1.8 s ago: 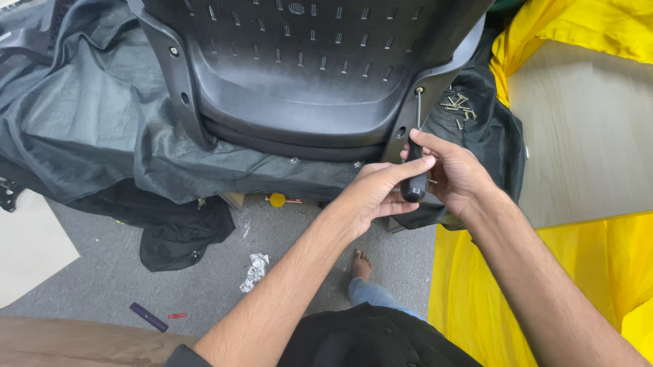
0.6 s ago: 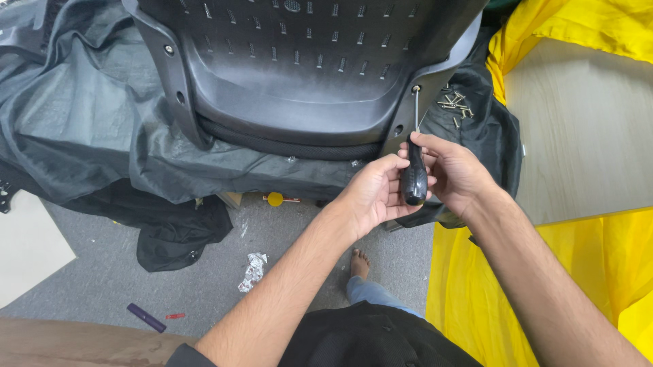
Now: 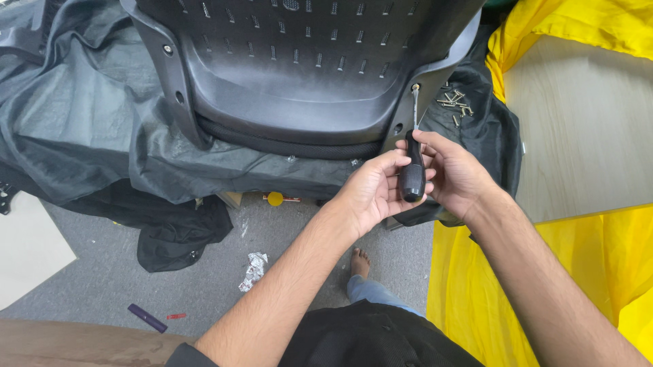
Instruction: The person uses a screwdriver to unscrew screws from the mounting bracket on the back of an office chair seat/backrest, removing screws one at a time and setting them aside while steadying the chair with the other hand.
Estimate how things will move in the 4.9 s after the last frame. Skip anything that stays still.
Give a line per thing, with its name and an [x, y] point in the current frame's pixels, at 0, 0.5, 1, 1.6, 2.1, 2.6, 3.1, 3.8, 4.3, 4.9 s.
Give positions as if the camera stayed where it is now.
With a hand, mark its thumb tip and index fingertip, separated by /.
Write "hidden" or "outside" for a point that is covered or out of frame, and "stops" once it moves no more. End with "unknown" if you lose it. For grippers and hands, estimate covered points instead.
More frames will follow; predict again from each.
left hand: [407, 155]/[425, 162] [420, 168]/[421, 177] [427, 170]/[419, 183] [422, 168]/[414, 191] [412, 162]/[426, 174] [421, 166]/[423, 183] [426, 171]/[416, 183] [432, 171]/[424, 183] [430, 167]/[432, 180] [425, 165]/[422, 181]
right hand: [417, 131]/[405, 145] [414, 134]/[411, 152] [410, 137]/[409, 149] [415, 141]/[408, 151] [420, 138]/[409, 147] [420, 139]/[406, 148] [419, 137]/[408, 148] [425, 138]/[412, 147] [417, 140]/[416, 154] [416, 137]/[423, 156]

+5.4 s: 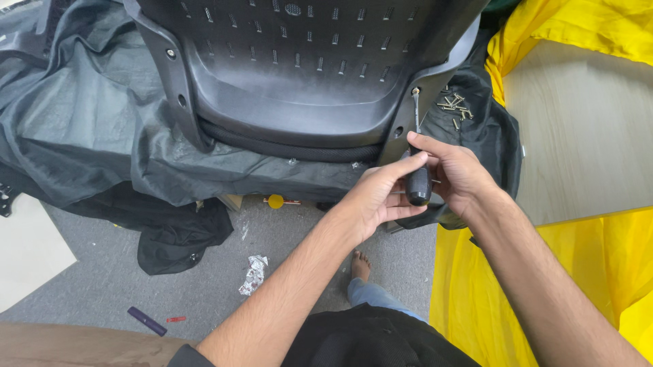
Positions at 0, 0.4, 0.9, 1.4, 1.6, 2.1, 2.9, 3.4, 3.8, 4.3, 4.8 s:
black-handled flat screwdriver: [417, 153] [411, 151] [411, 154] [414, 155] [418, 155] [434, 156] [463, 147] [458, 149] [441, 144] stops
black-handled Phillips screwdriver: [405, 151] [405, 151] [405, 151] [405, 151] [405, 151] [405, 151] [405, 151] [405, 151] [405, 151] [438, 136] [424, 169]
left hand: [418, 157]/[424, 179] [402, 154]/[423, 162] [413, 165]/[412, 178] [399, 160]/[408, 181] [395, 149]/[396, 156] [417, 100]/[411, 114] [434, 134]/[438, 137] [418, 105]/[407, 106] [413, 106]/[406, 107] [404, 102]/[404, 102] [414, 102]/[414, 96]
right hand: [416, 138]/[414, 154] [420, 131]/[409, 147] [412, 138]/[420, 154] [414, 136]/[410, 153] [413, 137]/[412, 154] [420, 142]/[420, 157] [439, 154]/[435, 164] [443, 161]/[454, 152] [406, 151]/[418, 152] [432, 129]/[438, 145] [430, 167]/[409, 173]

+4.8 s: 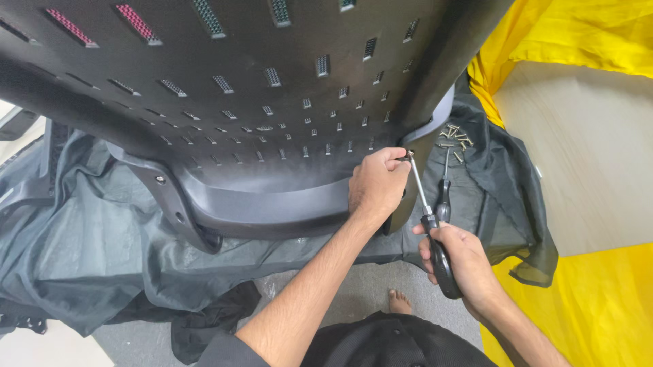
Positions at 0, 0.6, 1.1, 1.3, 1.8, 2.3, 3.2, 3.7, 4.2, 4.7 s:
black-handled Phillips screwdriver: [431, 224] [430, 226] [432, 220] [430, 220] [415, 222] [420, 222] [427, 226] [448, 222] [445, 161] [436, 160]
left hand: [405, 166]/[404, 156] [404, 166]/[401, 157] [411, 167]/[398, 157] [410, 169]/[397, 158] [408, 169]/[408, 174] [410, 167]/[418, 169] [414, 167]/[417, 169] [405, 154]/[410, 164] [405, 163]/[406, 165] [402, 156]/[401, 157]
right hand: [436, 228]/[416, 234] [440, 224]/[412, 230] [447, 216]/[420, 223] [439, 218]/[417, 223] [430, 215]/[403, 223] [429, 211]/[401, 229] [431, 219]/[414, 226] [434, 216]/[435, 225] [418, 161]/[418, 156] [409, 157]/[408, 158]

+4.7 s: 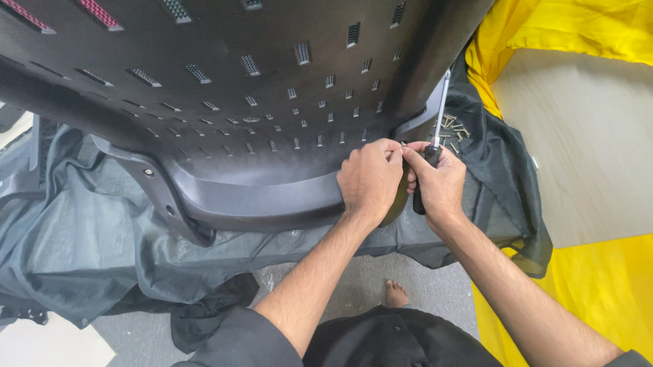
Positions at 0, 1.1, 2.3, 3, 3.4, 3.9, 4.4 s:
black-handled Phillips screwdriver: [433, 153] [475, 179] [317, 232] [269, 236] [221, 248] [180, 232] [160, 245]
brass-colored screw: [403, 146] [443, 170] hidden hidden hidden hidden hidden
left hand: [399, 148]/[398, 149] [427, 186]/[428, 183] [271, 199]/[286, 208] [254, 207]/[263, 211] [173, 207]/[167, 196] [166, 174]/[127, 114] [161, 183]/[137, 124]
right hand: [406, 149]/[405, 150] [446, 178]/[447, 178] [312, 236]/[314, 249] [259, 238]/[260, 253] [212, 235]/[206, 250] [178, 223]/[172, 237] [154, 234]/[150, 245]

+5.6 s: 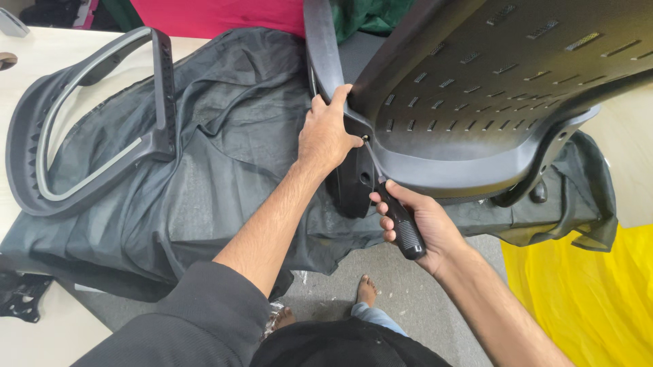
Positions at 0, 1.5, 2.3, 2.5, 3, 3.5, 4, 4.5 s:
left hand: [361, 146]/[348, 87] [354, 143]/[351, 82] [346, 138]/[350, 81] [347, 139]/[349, 79] [355, 140]/[346, 83] [361, 140]/[372, 90] [358, 141]/[353, 89] [348, 144]/[356, 90]

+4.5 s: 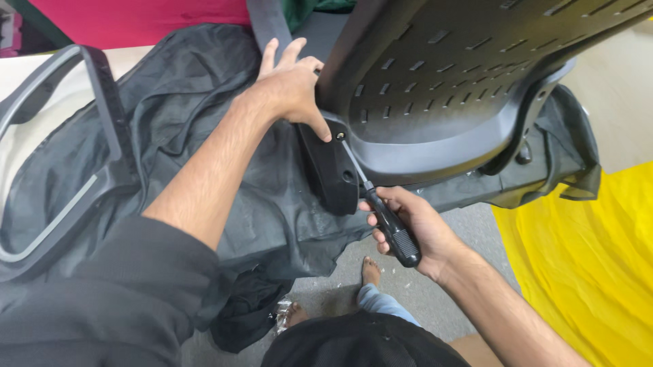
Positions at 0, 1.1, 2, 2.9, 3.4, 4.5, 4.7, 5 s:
right hand: [381, 191]/[366, 208] [385, 187]/[365, 204] [373, 187]/[363, 203] [368, 191]/[366, 206] [370, 188]/[365, 202] [370, 188]/[369, 204] [381, 184]/[364, 204] [371, 190]/[369, 203]

